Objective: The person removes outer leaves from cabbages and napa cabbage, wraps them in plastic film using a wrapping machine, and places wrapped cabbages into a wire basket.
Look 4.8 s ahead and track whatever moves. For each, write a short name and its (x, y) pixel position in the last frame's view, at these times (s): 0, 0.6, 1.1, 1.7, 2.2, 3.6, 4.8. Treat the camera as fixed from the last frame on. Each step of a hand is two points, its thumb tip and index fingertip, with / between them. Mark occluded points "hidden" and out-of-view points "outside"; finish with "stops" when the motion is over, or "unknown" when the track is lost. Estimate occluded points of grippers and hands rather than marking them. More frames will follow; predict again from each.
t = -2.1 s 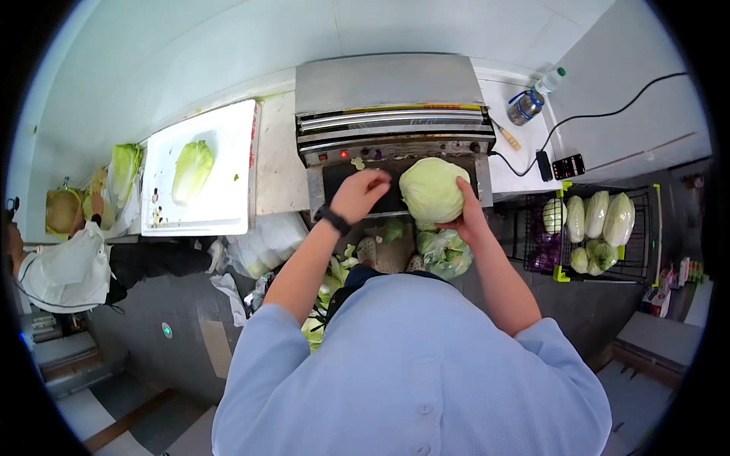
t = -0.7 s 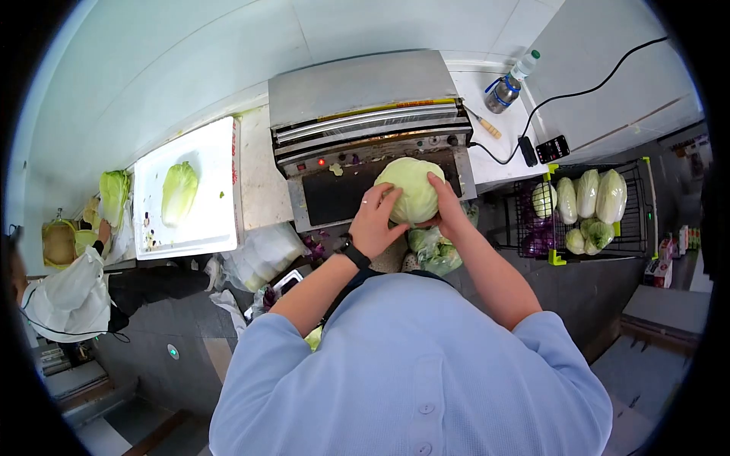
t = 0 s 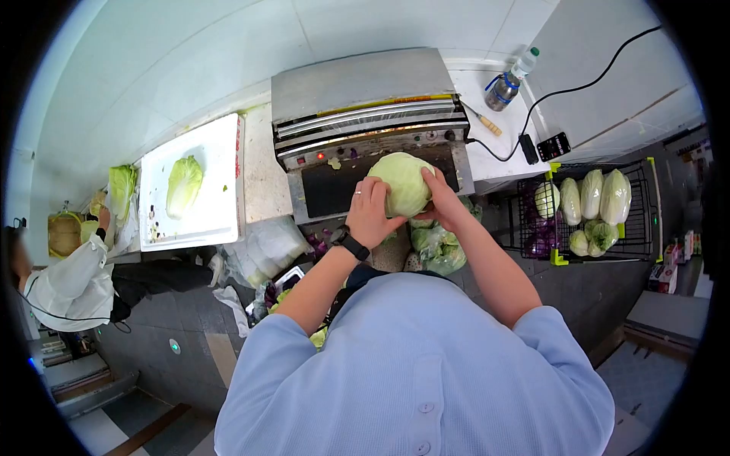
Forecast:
round green cabbage: (401, 184) (402, 183) (400, 182) (393, 183) (384, 175) (348, 175) (371, 171)
large outer cabbage leaf: hidden hidden (394, 211) (381, 219) (340, 193) (340, 195) hidden
left hand: (400, 217)/(390, 185) (407, 212)/(402, 190) (398, 224)/(393, 210) (386, 238)/(380, 226) (363, 206)/(316, 177) (344, 202)/(335, 201) (298, 285)/(297, 290)
right hand: (423, 170)/(423, 169) (419, 170)/(420, 167) (425, 163)/(419, 165) (416, 161)/(416, 166) (399, 172)/(401, 145) (352, 188)/(353, 143) (370, 176)/(389, 144)

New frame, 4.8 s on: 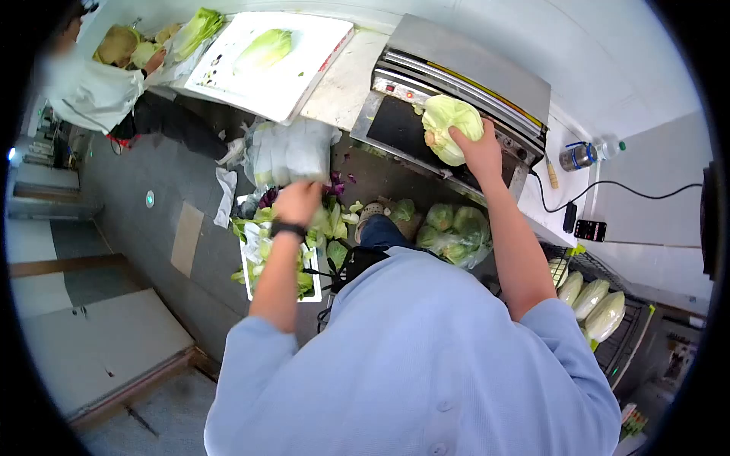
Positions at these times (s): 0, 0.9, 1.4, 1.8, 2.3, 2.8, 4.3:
round green cabbage: (452, 129) (458, 132) (464, 139) (457, 130) (478, 124) (488, 134) (479, 125)
wooden-handled knife: (550, 169) (550, 169) (550, 169) (550, 169) (550, 169) (550, 162) (467, 178)
small cabbage leaf piece: hidden (440, 122) (296, 173) hidden hidden hidden hidden
left hand: (321, 184)/(314, 189) (442, 131)/(444, 122) (306, 188)/(297, 198) (369, 155)/(371, 118) (459, 155)/(489, 112) (477, 164)/(502, 127) (476, 152)/(487, 113)
right hand: (451, 130)/(478, 120) (457, 139)/(483, 128) (467, 147)/(488, 134) (472, 146)/(472, 107) (558, 180)/(563, 179) (552, 174)/(554, 172) (471, 176)/(469, 183)

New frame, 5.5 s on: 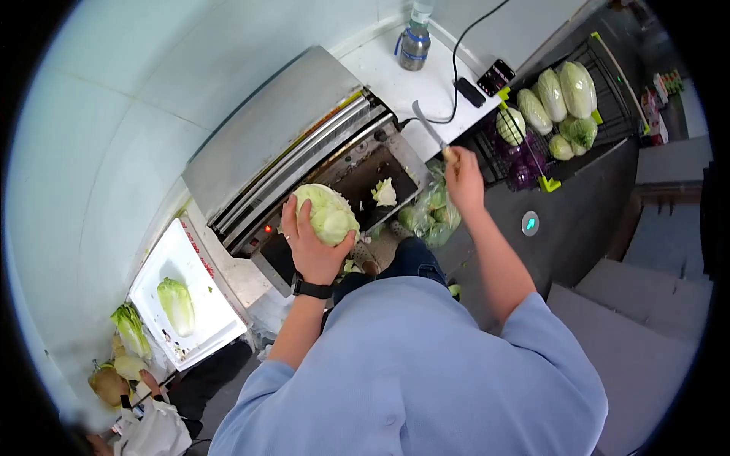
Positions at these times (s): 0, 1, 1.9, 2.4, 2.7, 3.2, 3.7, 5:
round green cabbage: (324, 214) (328, 204) (352, 193) (351, 185) (259, 130) (268, 127) stops
wooden-handled knife: (436, 136) (406, 76) stops
cabbage stem piece: (384, 193) (399, 245) hidden hidden hidden hidden hidden hidden
clear plastic film sheet: hidden hidden hidden (286, 175) (286, 175) (286, 175) (286, 175) (302, 162)
left hand: (348, 232)/(308, 203) (357, 223)/(315, 197) (307, 232)/(294, 216) (329, 216)/(303, 202) (231, 140)/(235, 135) (246, 127)/(237, 131) (256, 134)/(231, 129) (247, 218)/(250, 210)
right hand: (449, 165)/(455, 150) (403, 245)/(395, 229) (360, 212)/(372, 166) (354, 194)/(372, 156) (243, 128)/(269, 100) (261, 113)/(280, 94) (262, 113)/(271, 92) (366, 112)/(363, 106)

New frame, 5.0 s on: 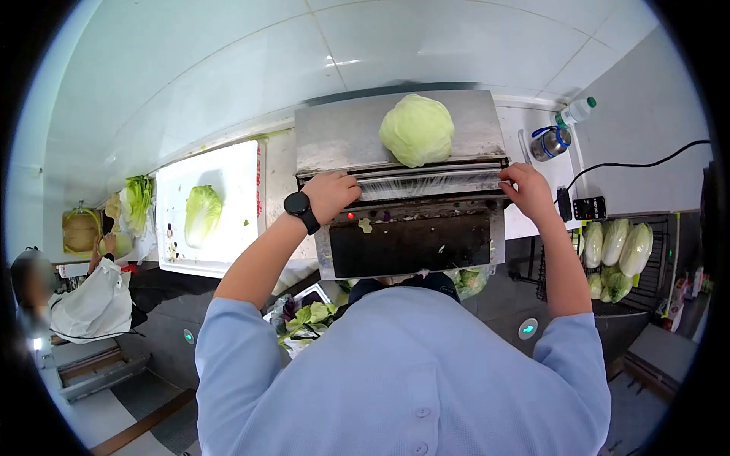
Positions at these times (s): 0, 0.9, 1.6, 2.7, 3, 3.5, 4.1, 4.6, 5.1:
clear plastic film sheet: (424, 185) (428, 183) (426, 180) (412, 110) (409, 119) (412, 133) (416, 137) (422, 140) (420, 143)
left hand: (347, 200)/(353, 194) (352, 191)/(352, 186) (356, 184)/(356, 179) (283, 76)/(284, 76) (331, 76)/(329, 80) (341, 88)/(339, 87) (404, 107)/(389, 101) (419, 119)/(397, 107) (399, 100)/(412, 114)
right hand: (503, 186)/(504, 178) (503, 186)/(500, 180) (499, 174)/(497, 164) (532, 57)/(532, 61) (467, 67)/(471, 67) (469, 85)/(471, 86) (418, 103)/(423, 94) (438, 101)/(431, 106) (432, 99)/(428, 97)

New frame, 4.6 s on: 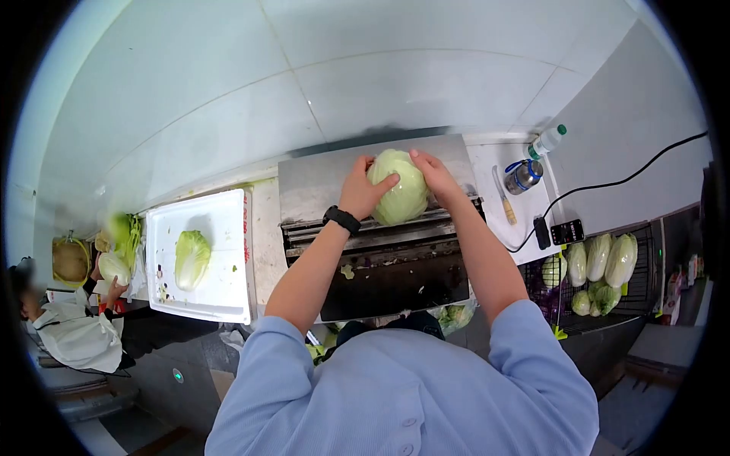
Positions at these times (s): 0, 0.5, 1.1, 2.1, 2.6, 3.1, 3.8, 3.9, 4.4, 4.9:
round green cabbage: (397, 187) (395, 190) (397, 192) (398, 190) (395, 191) (410, 268) (409, 285) (409, 286) (411, 330) (448, 369)
clear plastic film sheet: (397, 189) (396, 192) (397, 195) (399, 193) (398, 197) (408, 263) (408, 278) (409, 279) (412, 332) (436, 392)
left hand: (393, 171)/(373, 159) (373, 154)/(387, 165) (392, 157)/(394, 154) (398, 189)/(374, 157) (394, 204)/(368, 183) (404, 285)/(380, 259) (399, 303)/(377, 275) (400, 304)/(379, 278) (388, 341)/(374, 320) (400, 407)/(402, 397)
right hand: (410, 152)/(405, 156) (404, 151)/(401, 148) (400, 161)/(400, 156) (412, 202)/(403, 151) (407, 192)/(402, 154) (422, 275)/(423, 233) (419, 290)/(422, 255) (419, 290)/(421, 257) (421, 322)/(417, 307) (474, 370)/(441, 365)

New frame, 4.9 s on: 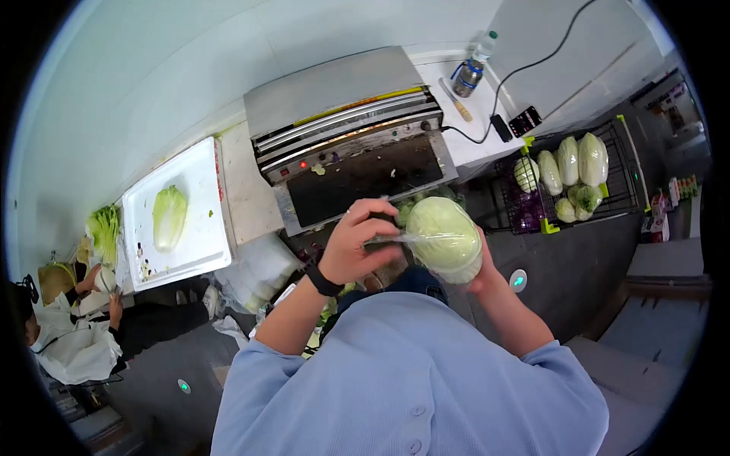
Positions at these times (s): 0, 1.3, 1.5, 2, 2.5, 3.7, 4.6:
round green cabbage: (443, 238) (549, 331) (556, 317) (573, 319) (560, 329) (564, 344) (547, 325)
clear plastic film sheet: (433, 238) (549, 331) (554, 320) (569, 323) (560, 329) (564, 344) (546, 333)
left hand: (398, 252)/(395, 232) (585, 332)/(586, 315) (579, 293)/(580, 274) (563, 298)/(566, 267) (598, 354)/(600, 311) (581, 360)/(592, 326) (540, 364)/(548, 280)
right hand: (468, 218)/(431, 219) (573, 322)/(551, 311) (563, 312)/(553, 307) (573, 312)/(565, 311) (585, 323)/(559, 303) (565, 312)/(547, 307) (567, 307)/(531, 334)

